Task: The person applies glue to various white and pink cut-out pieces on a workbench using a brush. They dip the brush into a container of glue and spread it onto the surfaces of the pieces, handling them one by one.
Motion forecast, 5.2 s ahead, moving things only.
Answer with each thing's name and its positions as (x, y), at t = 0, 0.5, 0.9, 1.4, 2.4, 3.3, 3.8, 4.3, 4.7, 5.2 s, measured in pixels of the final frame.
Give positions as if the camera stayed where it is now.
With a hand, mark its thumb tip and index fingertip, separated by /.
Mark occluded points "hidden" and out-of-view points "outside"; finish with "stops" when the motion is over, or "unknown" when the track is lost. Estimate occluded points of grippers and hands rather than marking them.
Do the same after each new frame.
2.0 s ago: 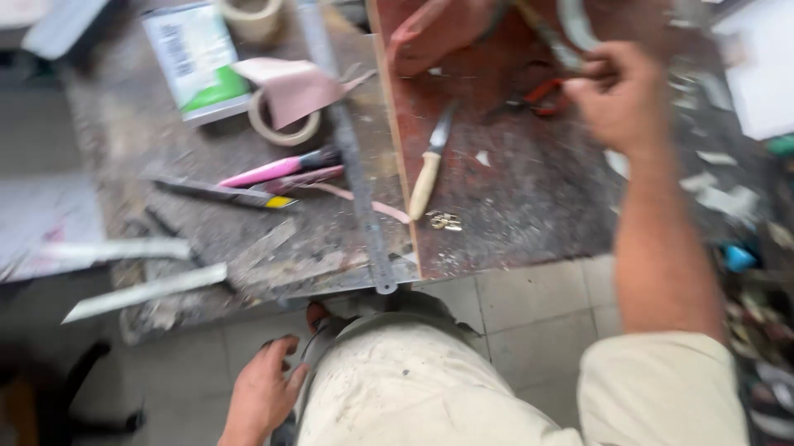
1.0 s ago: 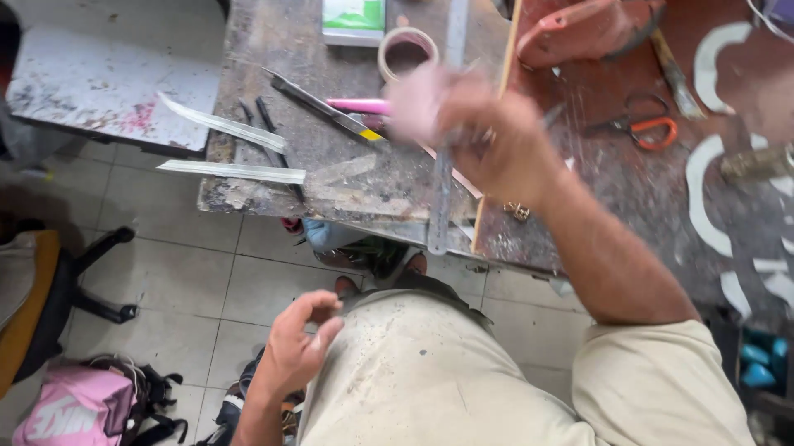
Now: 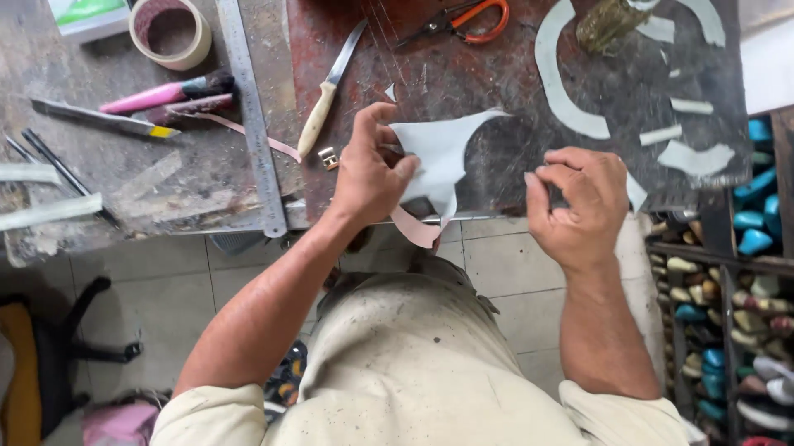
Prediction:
white and pink leather cut-out: (434, 155) (425, 122) (429, 123) (443, 121) (420, 141) stops
crusty glue bottle: (610, 22) (610, 22) (610, 22) (615, 16) (315, 87) (306, 75) (306, 75) (306, 75) (306, 75) (307, 33)
round metal bottle lid: (641, 2) (641, 2) (641, 2) outside (394, 22) hidden hidden hidden (398, 21) (398, 21)
long wooden glue brush: outside outside outside outside outside (546, 25) (598, 92) (609, 125) (623, 106) outside
left hand: (412, 162)/(390, 110) (414, 129)/(404, 98) (432, 171)/(428, 149) (502, 184)/(431, 110) (330, 91)/(292, 57) (419, 202)/(424, 188) (447, 229)/(454, 218) (446, 229)/(455, 211) (337, 110)/(273, 66) (336, 47)/outside
right hand: (532, 168)/(539, 175) (647, 113)/(665, 89) (771, 34)/(792, 20) (628, 7)/outside (381, 60)/(392, 9) unknown

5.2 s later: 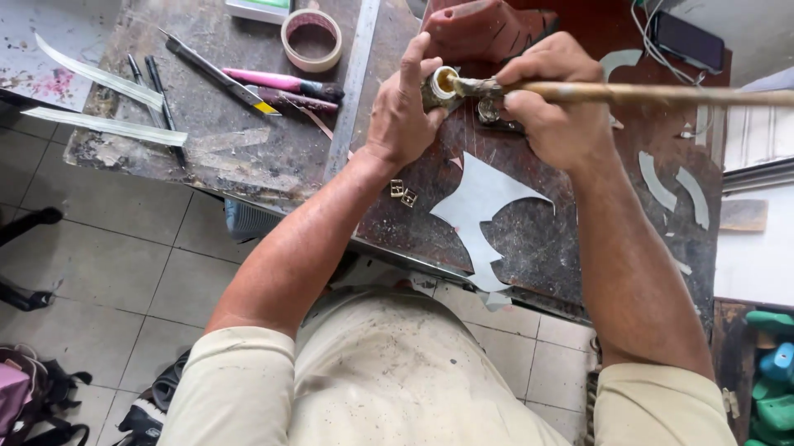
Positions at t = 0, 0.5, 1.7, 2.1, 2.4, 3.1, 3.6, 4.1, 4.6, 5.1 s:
white and pink leather cut-out: (478, 202) (478, 202) (488, 181) (488, 163) (478, 170) stops
long wooden glue brush: (620, 93) (504, 11) (659, 217) (614, 177) (594, 159) (578, 179) (581, 202) (588, 241) (595, 174) (596, 185)
left hand: (443, 109)/(422, 38) (439, 101)/(420, 38) (487, 166)/(503, 131) (469, 200)/(480, 180) (472, 234)/(472, 222) (444, 198)/(467, 184) (450, 193)/(467, 166) (448, 193)/(467, 166) (444, 217)/(463, 191) (451, 232)/(465, 215)
right hand: (511, 99)/(500, 80) (452, 59)/(452, 48) (652, 217)/(641, 209) (521, 187)/(539, 171) (498, 166)/(514, 158) (495, 196)/(509, 186) (503, 217)/(516, 209) (515, 254)/(522, 246) (497, 183)/(511, 176) (494, 170)/(505, 172)

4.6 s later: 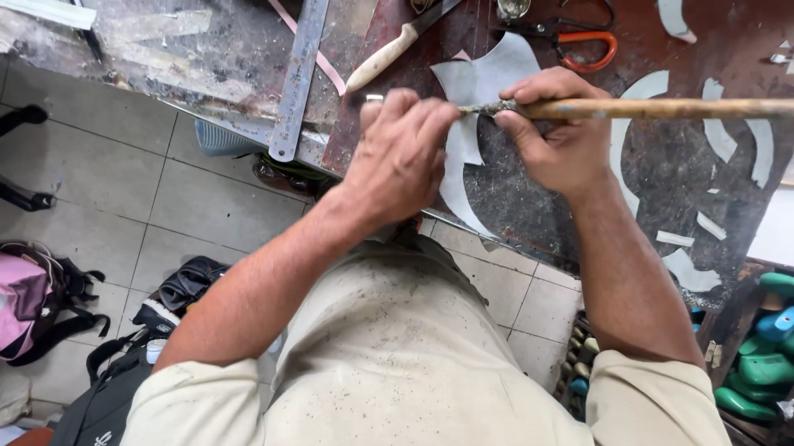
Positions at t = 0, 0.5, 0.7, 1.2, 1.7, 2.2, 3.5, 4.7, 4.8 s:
white and pink leather cut-out: (476, 89) (476, 89) (476, 89) (476, 89) (476, 89) (476, 89) (506, 92) (529, 185) (496, 162)
long wooden glue brush: (633, 109) (632, 126) (640, 133) (638, 108) (643, 75) (621, 130) (731, 143) (688, 69) (581, 59)
left hand: (427, 152)/(451, 120) (433, 172)/(452, 153) (419, 118)/(459, 101) (446, 83)/(474, 41) (403, 50)/(430, 33) (432, 117)/(464, 87) (445, 89)/(497, 27) (467, 229)/(493, 170) (438, 175)/(456, 125)
right hand: (497, 112)/(517, 103) (497, 94)/(511, 97) (501, 98)/(509, 98) (494, 145)/(503, 134) (486, 85)/(498, 76) (506, 183)/(508, 172) (608, 216)/(600, 216) (589, 156)/(604, 136) (552, 145)/(564, 139)

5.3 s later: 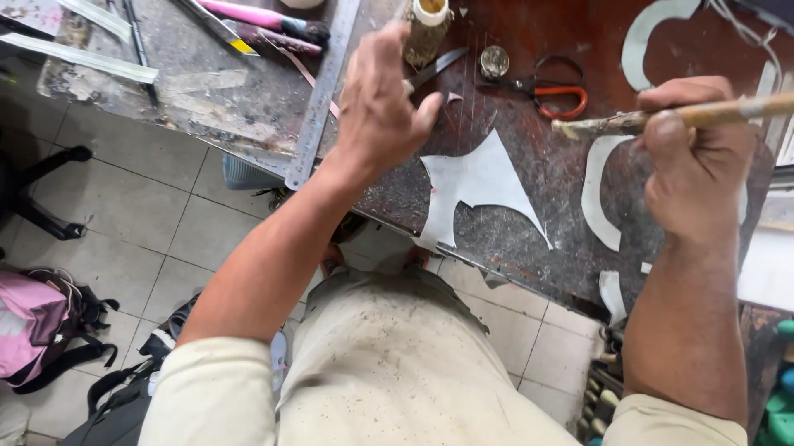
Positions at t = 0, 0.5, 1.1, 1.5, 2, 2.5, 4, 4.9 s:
crusty glue bottle: (424, 33) (435, 48) (430, 25) (439, 33) hidden hidden hidden hidden
long wooden glue brush: (695, 115) (647, 76) outside (669, 107) (637, 136) (624, 158) (619, 152) (614, 129)
left hand: (433, 94)/(406, 33) (431, 67)/outside (437, 54)/outside (440, 52)/(412, 20) (385, 83)/(378, 58) (439, 208)/(462, 176) (438, 239)/(451, 221) (437, 253)/(446, 234)
right hand: (661, 118)/(643, 106) (496, 59)/(485, 46) outside (652, 122)/(657, 98) (540, 161)/(550, 150) (516, 171)/(529, 168) (529, 178)/(536, 175) (520, 175)/(520, 170)

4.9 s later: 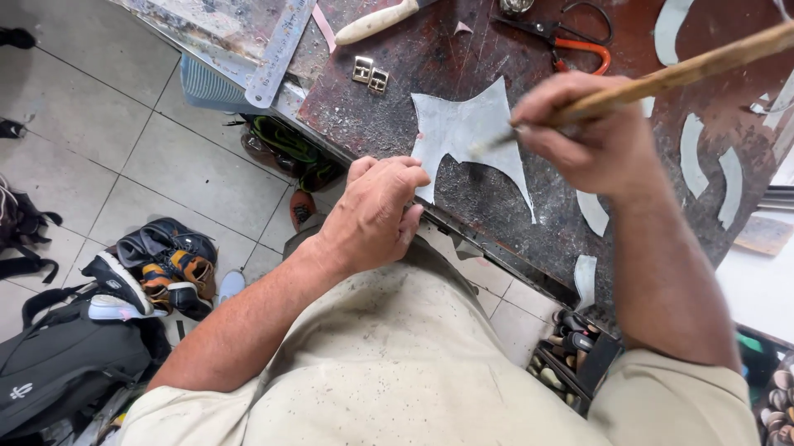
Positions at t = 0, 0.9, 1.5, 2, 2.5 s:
long wooden glue brush: (639, 89) (682, 200) (650, 123) (679, 135) (556, 144)
left hand: (409, 209)/(422, 187) (409, 208)/(417, 186) (394, 216)/(407, 196) (395, 220)/(408, 194) (380, 231)/(399, 204)
right hand: (518, 132)/(520, 124) (567, 192)/(576, 189) (537, 97)/(551, 93) (548, 96)/(571, 98) (432, 88)/(449, 94)

